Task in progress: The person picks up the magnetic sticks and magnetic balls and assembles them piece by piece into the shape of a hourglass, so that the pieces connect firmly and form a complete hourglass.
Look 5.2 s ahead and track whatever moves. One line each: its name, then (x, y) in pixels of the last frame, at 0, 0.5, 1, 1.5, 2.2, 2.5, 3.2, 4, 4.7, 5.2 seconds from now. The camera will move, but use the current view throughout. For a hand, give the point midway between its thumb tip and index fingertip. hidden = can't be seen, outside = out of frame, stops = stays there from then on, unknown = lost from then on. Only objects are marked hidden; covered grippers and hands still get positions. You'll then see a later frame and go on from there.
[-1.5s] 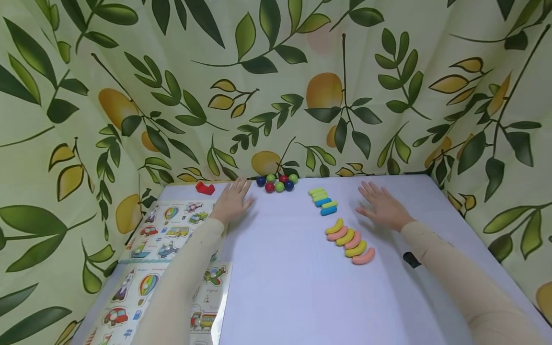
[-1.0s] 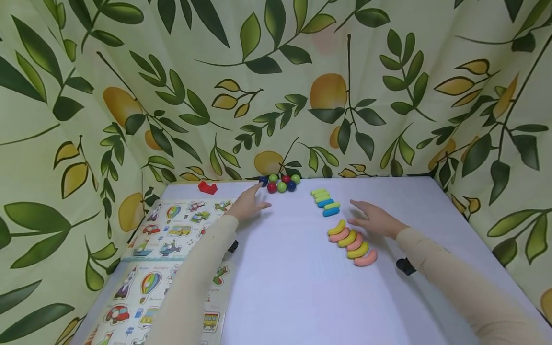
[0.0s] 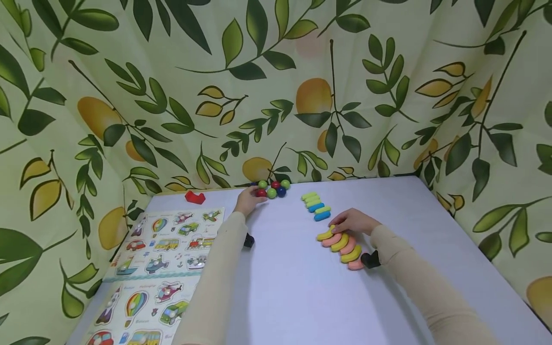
red magnetic ball: (260, 193) (264, 206) (270, 228) (270, 231) (263, 226) (259, 224) (251, 221) (260, 219) stops
dark blue magnetic ball: (281, 192) (281, 192) (281, 192) (281, 192) (281, 192) (281, 192) (282, 189) (293, 227) (291, 231) (290, 231)
yellow curved magnetic stick: (326, 235) (324, 229) (306, 230) (287, 232) (278, 230) (274, 229) (268, 228) (275, 231) stops
left hand: (265, 193) (270, 207) (274, 229) (273, 230) (267, 225) (263, 225) (257, 222) (263, 221) (267, 225) (266, 224)

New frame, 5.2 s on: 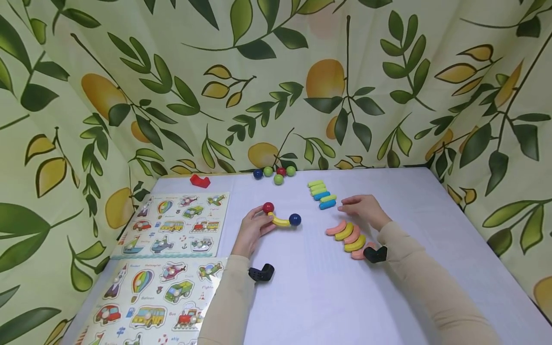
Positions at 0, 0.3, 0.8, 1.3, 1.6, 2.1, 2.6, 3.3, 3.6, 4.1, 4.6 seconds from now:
dark blue magnetic ball: (295, 219) (295, 220) (296, 222) (294, 228) (293, 227) (285, 229) (284, 231) (285, 230) (284, 233) (285, 232) (279, 231)
green magnetic ball: (279, 179) (279, 179) (279, 179) (279, 179) (279, 179) (279, 179) (278, 180) (294, 195) (313, 205) (312, 220) (307, 222)
yellow curved magnetic stick: (279, 221) (279, 222) (280, 223) (277, 226) (277, 225) (269, 228) (269, 228) (271, 227) (270, 224) (270, 218) (269, 223)
pink curved magnetic stick: (336, 229) (335, 229) (329, 226) (313, 221) (308, 222) (299, 224) (296, 227) (299, 226) (301, 226) (299, 234) (295, 235)
left hand: (271, 212) (271, 212) (272, 213) (272, 214) (271, 216) (264, 218) (265, 219) (266, 216) (294, 221) (299, 240) (275, 216)
right hand: (344, 206) (344, 219) (336, 218) (319, 213) (312, 214) (301, 202) (282, 180) (299, 192) (317, 204) (316, 218) (333, 216)

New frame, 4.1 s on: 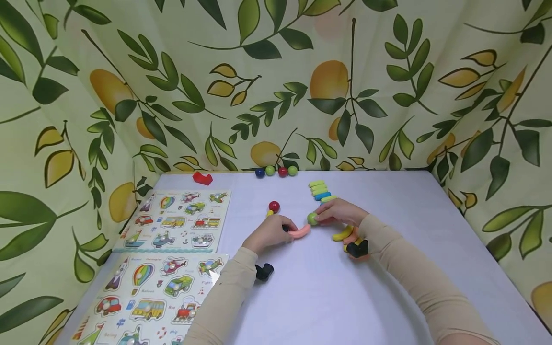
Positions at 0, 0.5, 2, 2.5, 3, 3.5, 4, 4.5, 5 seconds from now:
red magnetic ball: (274, 206) (273, 206) (270, 210) (269, 211) (281, 212) (293, 215) (294, 211) (297, 209) (298, 208)
dark blue magnetic ball: (285, 230) (280, 229) (271, 236) (270, 237) (272, 236) (276, 237) (279, 233) (281, 230) (282, 229)
green magnetic ball: (312, 219) (308, 222) (303, 234) (302, 234) (304, 237) (308, 240) (311, 234) stops
yellow curved magnetic stick: (271, 217) (269, 221) (263, 224) (263, 224) (270, 221) (280, 221) (282, 217) stops
pink curved magnetic stick: (299, 233) (296, 233) (287, 244) (287, 243) (287, 246) (292, 248) (295, 242) stops
yellow curved magnetic stick: (344, 234) (344, 234) (315, 222) (316, 224) (310, 223) (308, 224) (309, 217) stops
left hand: (299, 239) (276, 215) (266, 221) (266, 221) (273, 221) (282, 222) stops
right hand: (317, 218) (334, 216) (326, 217) (320, 214) (310, 217) (307, 218) (318, 219) (332, 203) (321, 203)

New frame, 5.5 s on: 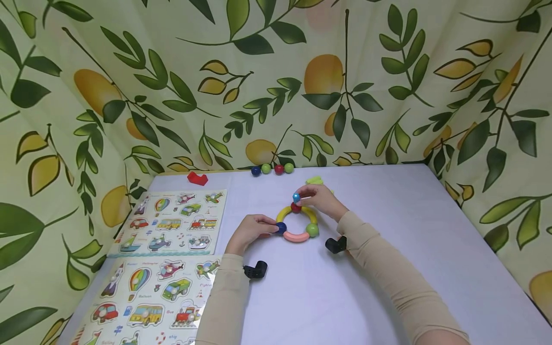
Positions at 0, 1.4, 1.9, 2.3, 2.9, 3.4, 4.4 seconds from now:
red magnetic ball: (296, 208) (296, 209) (296, 209) (296, 209) (289, 212) (282, 217) (280, 222)
dark blue magnetic ball: (281, 228) (281, 228) (281, 228) (281, 228) (286, 238) (299, 240) (309, 232)
green magnetic ball: (312, 230) (313, 230) (312, 231) (313, 231) (315, 225) (313, 216) (302, 207)
yellow curved magnetic stick: (283, 213) (283, 212) (283, 212) (283, 212) (281, 222) (285, 234) (292, 235)
pink curved magnetic stick: (296, 238) (296, 237) (295, 238) (296, 238) (305, 241) (314, 232) (313, 217)
yellow curved magnetic stick: (310, 214) (310, 213) (307, 211) (307, 211) (305, 211) (298, 208) (291, 206)
blue short magnetic stick: (297, 200) (297, 202) (297, 201) (297, 201) (292, 205) (287, 208) (282, 212)
lime short magnetic stick: hidden (317, 201) (311, 217) (310, 218) (313, 219) (311, 209) (300, 201)
blue short magnetic stick: (320, 192) (320, 192) (320, 192) (320, 192) (320, 192) (318, 193) (318, 208)
right hand: (298, 200) (321, 205) (315, 218) (313, 220) (320, 226) (322, 199) (322, 211)

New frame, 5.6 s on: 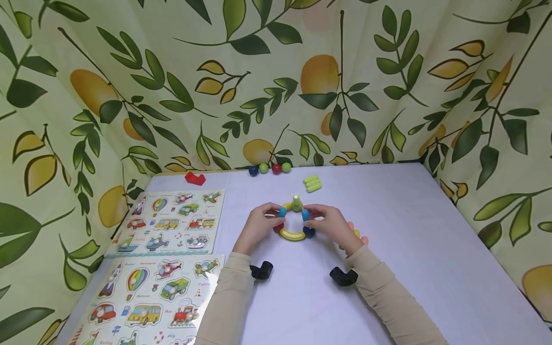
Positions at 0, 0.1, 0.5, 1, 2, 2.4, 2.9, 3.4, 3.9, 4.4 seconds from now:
dark blue magnetic ball: (254, 171) (254, 171) (254, 171) (254, 171) (254, 171) (254, 171) (269, 187) (295, 202) stops
left hand: (287, 216) (288, 216) (292, 212) (295, 213) (262, 176) (257, 172) (274, 188) (300, 204) (295, 210) (285, 224)
right hand: (307, 216) (306, 214) (303, 209) (301, 212) (313, 219) (312, 225) (313, 223) (312, 222) (312, 223) (325, 188)

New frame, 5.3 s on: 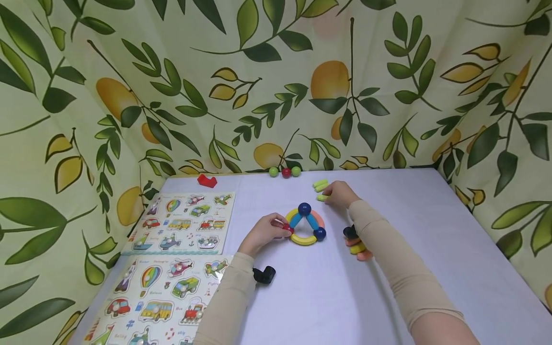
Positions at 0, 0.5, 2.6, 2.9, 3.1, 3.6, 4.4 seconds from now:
green magnetic ball: (273, 172) (273, 172) (273, 172) (273, 172) (274, 172) (278, 175) (292, 183)
lime short magnetic stick: (323, 197) (302, 194) (299, 198) stops
lime short magnetic stick: (322, 187) hidden (312, 196) stops
right hand: (327, 199) (305, 193) (312, 205) (312, 205) (310, 208) (310, 207) (312, 173)

